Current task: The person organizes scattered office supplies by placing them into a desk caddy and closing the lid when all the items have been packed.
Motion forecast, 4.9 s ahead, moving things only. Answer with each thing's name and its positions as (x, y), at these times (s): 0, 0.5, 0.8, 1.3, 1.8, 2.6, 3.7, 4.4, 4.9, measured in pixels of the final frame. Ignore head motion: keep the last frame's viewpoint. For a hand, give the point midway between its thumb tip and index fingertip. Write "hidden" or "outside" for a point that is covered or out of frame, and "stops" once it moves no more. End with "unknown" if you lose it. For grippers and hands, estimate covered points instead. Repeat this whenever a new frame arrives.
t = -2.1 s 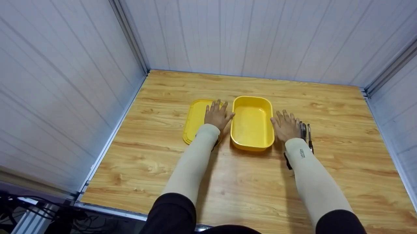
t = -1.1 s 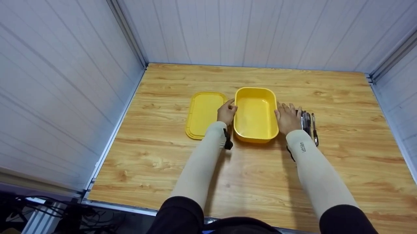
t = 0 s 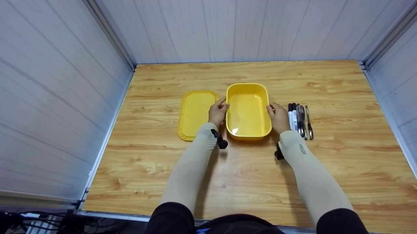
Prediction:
white marker with black cap: (291, 118) (291, 118) (291, 118) (291, 118) (291, 118) (291, 118) (292, 113) (292, 110) (290, 108)
right hand: (265, 103) (265, 104) (267, 104) (281, 103) (287, 108) (287, 113) (287, 109) (288, 104) (289, 100)

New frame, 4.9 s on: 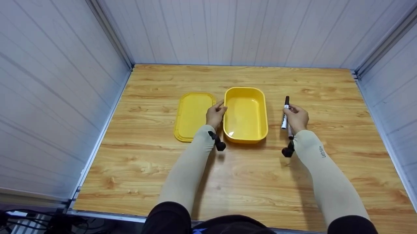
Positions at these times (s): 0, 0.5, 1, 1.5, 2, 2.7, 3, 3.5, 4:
white marker with black cap: (285, 112) (284, 111) (281, 110) (279, 111) (274, 110) (271, 110) (270, 109) (266, 110) (264, 109)
right hand: (284, 105) (284, 103) (279, 102) (278, 103) (273, 102) (269, 101) (268, 101) (265, 101) (263, 101)

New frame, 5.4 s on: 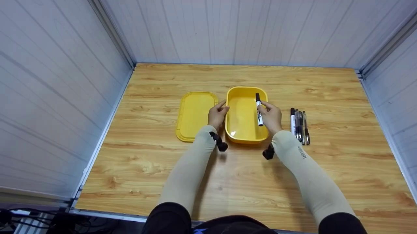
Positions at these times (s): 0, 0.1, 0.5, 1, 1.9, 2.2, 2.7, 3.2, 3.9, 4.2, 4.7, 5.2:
white marker with black cap: (259, 109) (259, 109) (258, 109) (254, 109) (249, 109) (249, 109) (245, 111) (244, 112) (242, 113) (240, 114) stops
right hand: (257, 102) (256, 101) (255, 101) (251, 101) (246, 102) (246, 101) (243, 103) (241, 104) (238, 106) (237, 106) stops

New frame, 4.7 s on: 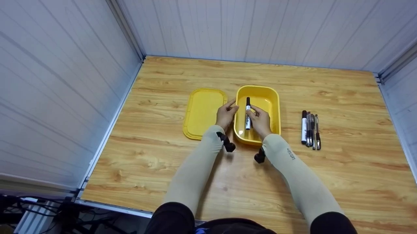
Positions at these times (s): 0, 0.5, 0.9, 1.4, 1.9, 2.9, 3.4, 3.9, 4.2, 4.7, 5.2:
white marker with black cap: (248, 113) (246, 114) (245, 114) (243, 115) (242, 114) (241, 116) stops
right hand: (245, 106) (244, 106) (243, 107) (241, 109) (241, 111) (239, 113) (238, 113) stops

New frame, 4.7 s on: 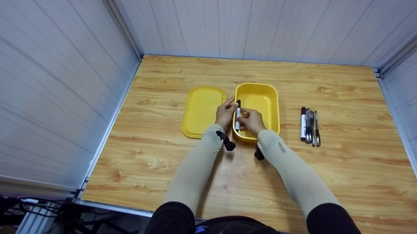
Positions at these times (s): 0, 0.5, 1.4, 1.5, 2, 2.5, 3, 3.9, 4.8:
right hand: (235, 113) (234, 112) (238, 105) (239, 104) (243, 103) (252, 101) (260, 97) (272, 97) (285, 102)

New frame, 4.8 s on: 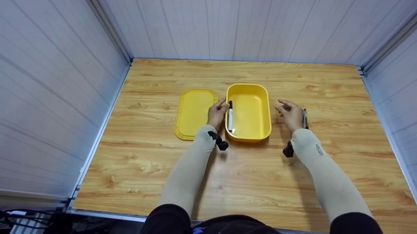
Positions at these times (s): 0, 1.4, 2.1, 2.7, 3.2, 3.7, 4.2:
white marker with black cap and black end: hidden (293, 122) (294, 122) (295, 119) (297, 115) stops
right hand: (275, 102) (290, 111) (290, 114) (292, 111) (294, 106) (295, 104) (296, 101)

